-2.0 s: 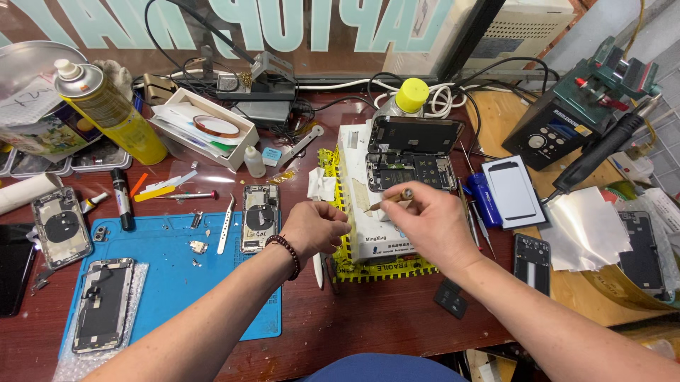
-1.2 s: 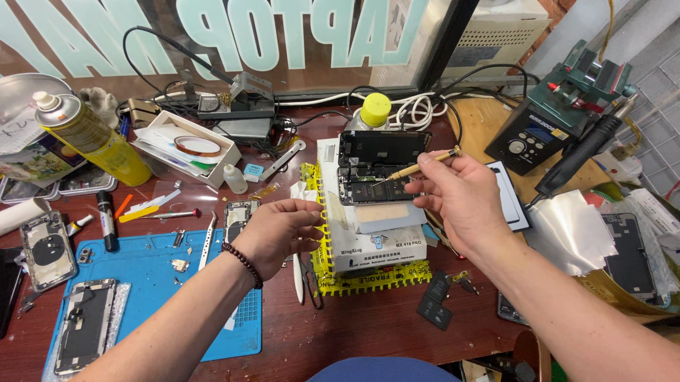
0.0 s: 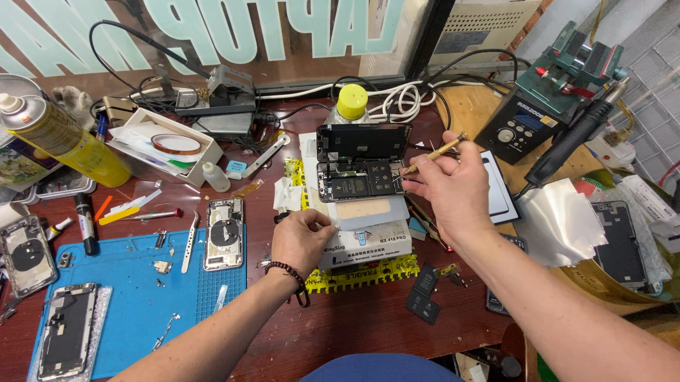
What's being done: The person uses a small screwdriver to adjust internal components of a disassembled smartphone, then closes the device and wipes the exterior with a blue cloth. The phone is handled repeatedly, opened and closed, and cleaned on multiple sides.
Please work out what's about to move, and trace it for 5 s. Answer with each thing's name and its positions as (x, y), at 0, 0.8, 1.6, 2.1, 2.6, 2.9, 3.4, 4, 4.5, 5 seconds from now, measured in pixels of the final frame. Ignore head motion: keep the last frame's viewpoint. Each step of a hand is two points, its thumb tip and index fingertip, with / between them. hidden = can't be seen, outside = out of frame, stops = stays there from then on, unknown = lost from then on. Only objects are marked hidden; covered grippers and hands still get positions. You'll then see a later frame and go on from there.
small gold screwdriver: (433, 155) (409, 148) (416, 151) (406, 156) (408, 164) (420, 158) (411, 150) (406, 150) (407, 149) (368, 136)
left hand: (333, 227)/(328, 227) (316, 227)/(310, 228) (358, 195)/(356, 188) (369, 188)/(368, 181) (364, 201)/(361, 204) (370, 203)/(365, 205) (375, 195)/(368, 199) (372, 196)/(365, 200) (373, 195)/(365, 197) (304, 179)/(305, 177)
right hand: (420, 157)/(444, 136) (395, 160)/(426, 112) (404, 152)/(442, 124) (393, 154)/(430, 128) (394, 168)/(434, 134) (405, 163)/(449, 125) (394, 158)/(437, 112) (389, 160)/(431, 111) (391, 156)/(431, 110) (364, 142)/(385, 97)

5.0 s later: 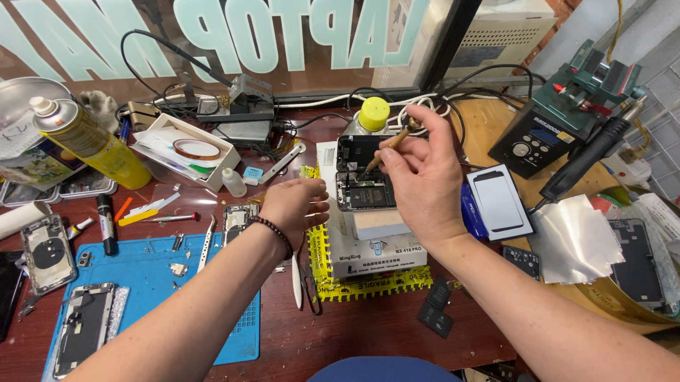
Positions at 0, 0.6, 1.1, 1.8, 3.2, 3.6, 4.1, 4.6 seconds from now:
small gold screwdriver: (390, 146) (356, 143) (348, 149) (349, 150) (339, 153) (339, 151) stops
left hand: (321, 187)/(322, 185) (330, 175)/(339, 179) (338, 183)/(347, 185) stops
right hand: (385, 152)/(408, 109) (355, 153)/(360, 117) (349, 159)/(351, 123) (349, 159)/(353, 125) (338, 158)/(333, 128) (341, 152)/(337, 127) (342, 151)/(338, 131) (344, 151)/(342, 130)

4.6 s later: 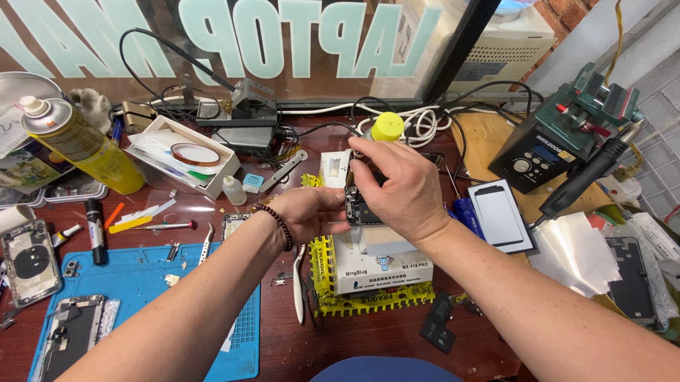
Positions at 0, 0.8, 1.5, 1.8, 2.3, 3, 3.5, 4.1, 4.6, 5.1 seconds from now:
small gold screwdriver: (354, 162) (365, 161) (438, 186) (436, 189) (443, 182) (444, 170) (446, 164) (447, 165) (446, 166) (428, 165)
left hand: (343, 193)/(347, 196) (343, 194)/(348, 197) (334, 216)/(336, 222) (357, 226)/(362, 231) (398, 218)/(394, 207) (400, 205)/(393, 207) (401, 201)/(395, 205) (405, 204)/(395, 207) (398, 208)/(387, 206) (364, 191)/(375, 189)
right hand: (355, 165)/(354, 143) (369, 157)/(373, 127) (455, 171)/(450, 173) (451, 173)/(446, 176) (467, 163)/(459, 172) (450, 164)/(461, 145) (443, 166)/(473, 127) (439, 168)/(470, 129) (440, 168)/(470, 131) (430, 158)/(455, 134)

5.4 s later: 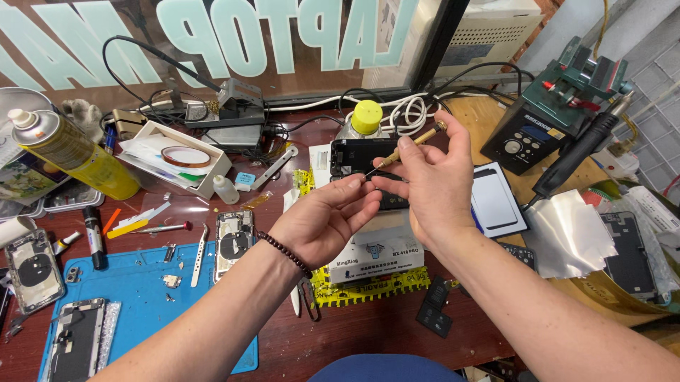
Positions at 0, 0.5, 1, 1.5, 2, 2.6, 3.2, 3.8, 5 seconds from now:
small gold screwdriver: (407, 147) (407, 147) (408, 145) (379, 150) (372, 154) (371, 155) (382, 152) (383, 164) (381, 153)
left hand: (352, 181)/(362, 179) (354, 181)/(361, 181) (342, 179)/(349, 185) (325, 177)/(328, 181) (328, 177)/(331, 182) (329, 179)/(332, 183) (315, 186)/(316, 186) (336, 193)/(346, 187) (334, 188)/(346, 190)
right hand: (404, 140)/(432, 114) (403, 144)/(430, 113) (403, 142)/(432, 111) (375, 156)/(390, 115) (366, 160)/(377, 120) (366, 161)/(377, 123) (378, 151)/(398, 117) (384, 156)/(405, 136) (380, 148)/(406, 113)

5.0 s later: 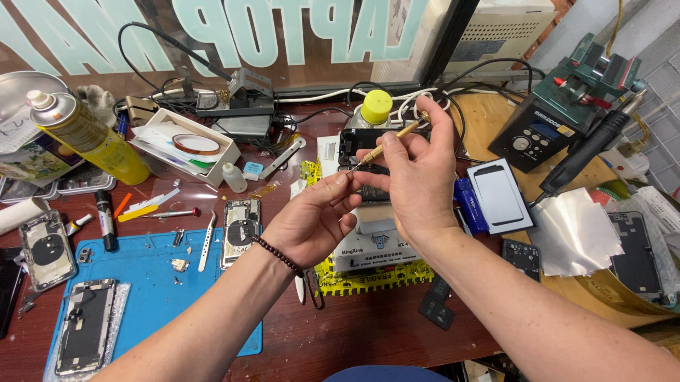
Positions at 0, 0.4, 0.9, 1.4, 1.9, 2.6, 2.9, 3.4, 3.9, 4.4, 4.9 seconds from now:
small gold screwdriver: (389, 142) (386, 143) (392, 148) (399, 144) (400, 144) (386, 152) (385, 154) (383, 156) (383, 156) (371, 156) (359, 154)
left hand: (340, 177)/(352, 179) (345, 185)/(352, 187) (348, 183)/(354, 187) (344, 179)/(356, 182) (343, 177)/(357, 181) (331, 169)/(330, 174) (340, 171)/(339, 174) stops
right hand: (388, 137)/(415, 102) (378, 143)/(400, 92) (378, 154)/(413, 103) (385, 149)/(418, 106) (387, 149)/(417, 107) (375, 158)/(408, 116) (375, 160)/(407, 119) (374, 161)/(406, 120) (373, 162)/(404, 121) (364, 165)/(381, 123) (359, 162)/(354, 125)

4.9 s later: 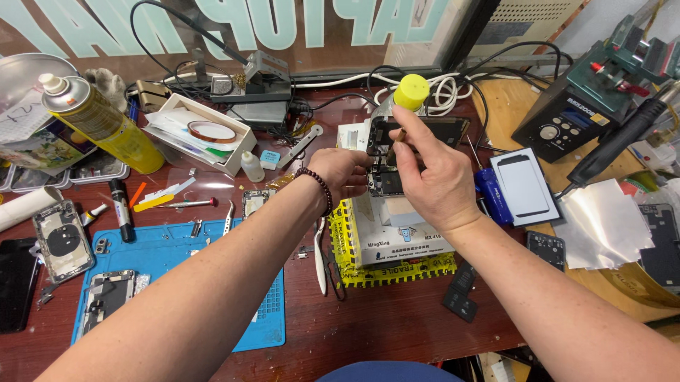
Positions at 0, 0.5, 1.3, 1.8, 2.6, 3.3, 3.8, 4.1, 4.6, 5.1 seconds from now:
small gold screwdriver: (398, 139) (397, 144) (402, 142) (402, 144) (402, 142) (405, 133) (425, 142) (423, 145) (423, 145) (418, 134)
right hand: (397, 148)/(396, 107) (402, 139)/(400, 104) (409, 133)/(405, 102) (409, 135)/(406, 103) (405, 137)/(403, 105) (405, 144)/(409, 104) (423, 145)/(444, 121) (422, 148)/(442, 124) (422, 148)/(442, 121) (417, 138)/(434, 103)

